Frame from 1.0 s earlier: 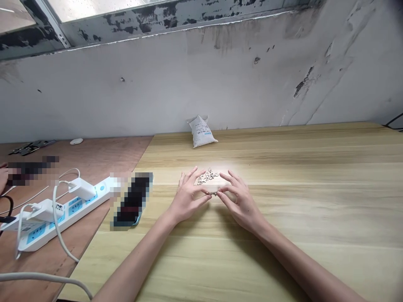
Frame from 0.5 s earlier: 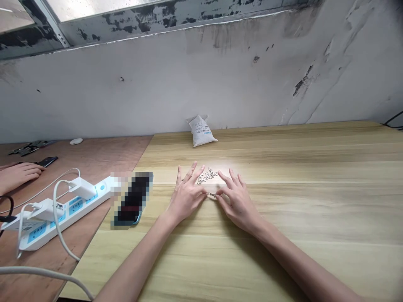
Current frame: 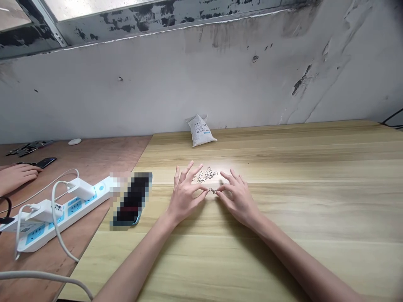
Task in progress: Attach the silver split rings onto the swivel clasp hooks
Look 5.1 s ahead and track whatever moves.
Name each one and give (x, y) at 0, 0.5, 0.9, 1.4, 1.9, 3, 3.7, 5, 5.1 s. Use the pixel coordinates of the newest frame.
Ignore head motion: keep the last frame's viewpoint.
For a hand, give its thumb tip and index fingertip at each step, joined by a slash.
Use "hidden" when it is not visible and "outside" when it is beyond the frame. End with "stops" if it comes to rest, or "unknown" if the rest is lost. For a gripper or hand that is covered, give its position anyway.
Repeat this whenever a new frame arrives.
silver split ring: (208, 190) (206, 191) (203, 205) (201, 208) stops
silver swivel clasp: (214, 191) (215, 190) (219, 200) stops
silver swivel clasp: hidden hidden hidden hidden (210, 175) (206, 185) (205, 187) (206, 189) (203, 193)
left hand: (207, 189)/(207, 192) (205, 190)/(204, 193) (204, 203)/(205, 204) (199, 194)/(199, 196) (197, 188)/(201, 183) (201, 186)/(203, 188) stops
right hand: (219, 192)/(218, 195) (221, 190)/(219, 194) (222, 181)/(220, 183) (213, 172)/(214, 175) (210, 176)/(212, 180) (207, 188)/(206, 188) (209, 187)/(210, 190) (206, 190)/(207, 191) (206, 196)/(205, 195)

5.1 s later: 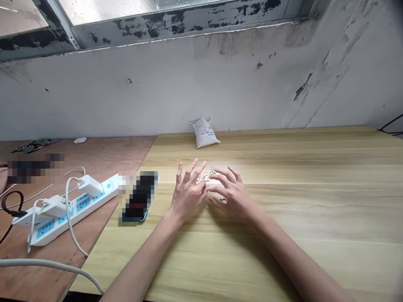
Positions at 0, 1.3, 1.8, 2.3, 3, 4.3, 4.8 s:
silver split ring: (207, 190) (202, 205) stops
silver swivel clasp: (208, 192) (223, 198) stops
silver split ring: hidden hidden (211, 183) (212, 188) (209, 187) (203, 201) (203, 201)
left hand: (206, 185)/(205, 189) (201, 193)/(201, 195) (204, 186)/(206, 187) (210, 189)/(212, 191) (207, 187)/(210, 188) (201, 197)/(203, 201) (204, 194)/(203, 198)
right hand: (211, 195)/(211, 195) (213, 169)/(213, 174) (218, 183)/(218, 185) (218, 188)/(218, 190) (215, 190)/(213, 185) (216, 179)/(210, 176) (215, 177)/(216, 181)

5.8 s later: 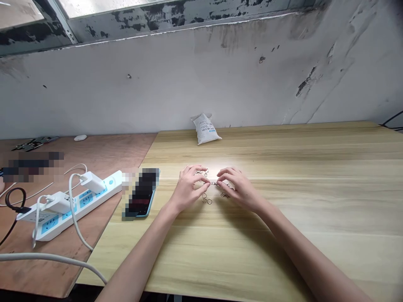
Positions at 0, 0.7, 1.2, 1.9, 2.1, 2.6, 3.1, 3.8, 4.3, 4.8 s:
silver split ring: (210, 183) (211, 179) (210, 181) (203, 181) (201, 184) (200, 195) stops
silver swivel clasp: (215, 183) (214, 179) (212, 182) (211, 184) (223, 175) hidden hidden hidden hidden hidden
silver split ring: hidden hidden hidden hidden hidden hidden (207, 179) (212, 183) (212, 190) (212, 191)
silver swivel clasp: hidden hidden hidden hidden hidden hidden (210, 180) (214, 184) (214, 190) (214, 191)
left hand: (209, 184)/(210, 186) (211, 182)/(214, 181) (209, 183)/(212, 184) (202, 183)/(203, 186) (200, 185)/(200, 189) (201, 181)/(203, 177) (206, 180)/(207, 182) (211, 183)/(214, 185) (212, 192)/(214, 195) (211, 192)/(212, 196)
right hand: (219, 182)/(218, 186) (215, 182)/(213, 184) (214, 183)/(212, 186) (218, 185)/(210, 187) (227, 174)/(224, 176) (223, 181)/(220, 179) (212, 185)/(209, 181) (215, 185)/(215, 187) (216, 190)/(215, 192) (215, 191)/(215, 194)

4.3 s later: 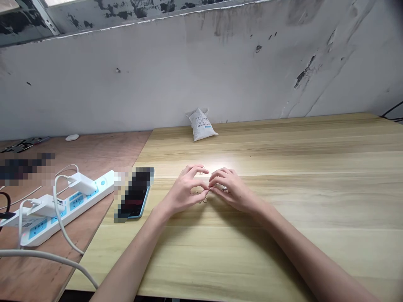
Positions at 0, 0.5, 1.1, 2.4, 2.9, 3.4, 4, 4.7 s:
silver split ring: (208, 188) (207, 189) (201, 181) (208, 187) (203, 181) (200, 186) (200, 193) (200, 193)
silver swivel clasp: (210, 188) (209, 189) (202, 185) (210, 187) (205, 182) (218, 184) (218, 184) hidden
left hand: (207, 190)/(209, 194) (206, 190)/(207, 195) (199, 180)/(200, 185) (205, 184)/(209, 187) (201, 181)/(202, 183) (199, 187)/(198, 190) (198, 174)/(200, 173) (201, 169)/(201, 173)
right hand: (211, 188)/(210, 190) (210, 189)/(211, 192) (207, 193)/(213, 194) (209, 193)/(211, 195) (212, 183)/(206, 185) (219, 175)/(216, 177) (220, 179)/(219, 179) (219, 177)/(222, 182)

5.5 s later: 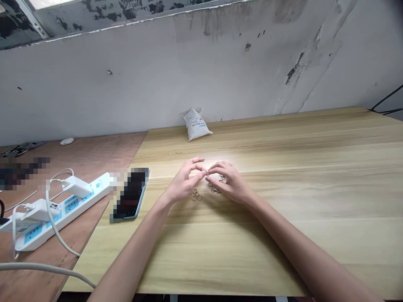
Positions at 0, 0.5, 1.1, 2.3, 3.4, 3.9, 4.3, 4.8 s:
silver split ring: (206, 173) (207, 174) (204, 173) (203, 174) (204, 173) (203, 174) (203, 177) (194, 177)
left hand: (204, 172)/(206, 175) (205, 175)/(207, 178) (201, 173)/(203, 174) (200, 172)/(201, 174) (202, 172)/(203, 173) (201, 176)/(202, 178) (203, 178)/(203, 182) (192, 178)/(194, 181)
right hand: (207, 178)/(206, 177) (210, 175)/(209, 181) (206, 178)/(207, 187) (208, 178)/(208, 183) (209, 173)/(209, 187) (222, 159)/(215, 158) (210, 174)/(206, 175) (213, 180)/(211, 182)

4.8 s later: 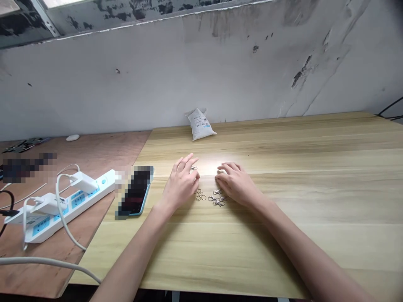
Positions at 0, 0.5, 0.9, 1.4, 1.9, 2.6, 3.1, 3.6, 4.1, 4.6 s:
silver split ring: hidden hidden hidden (193, 170) (207, 177) (208, 184) (203, 181) (206, 181) (205, 179) (202, 180)
silver swivel clasp: hidden hidden hidden (196, 172) (210, 177) (210, 184) (205, 184) (208, 184) (209, 180) (205, 183)
left hand: (197, 177)/(199, 180) (187, 183)/(190, 182) (192, 167)/(194, 168) (193, 169)/(194, 171) (208, 179)/(209, 182) (208, 184)/(210, 186) (201, 177)/(203, 179) (204, 179)/(206, 181) (201, 179)/(204, 181) (200, 180)/(201, 182)
right hand: (218, 180)/(215, 182) (208, 204)/(204, 187) (222, 190)/(215, 188) (226, 182)/(222, 178) (210, 179)/(207, 186) (212, 185)/(210, 191) (207, 185)/(208, 189) (208, 187)/(204, 184) (212, 181)/(213, 184) (211, 186)/(204, 187)

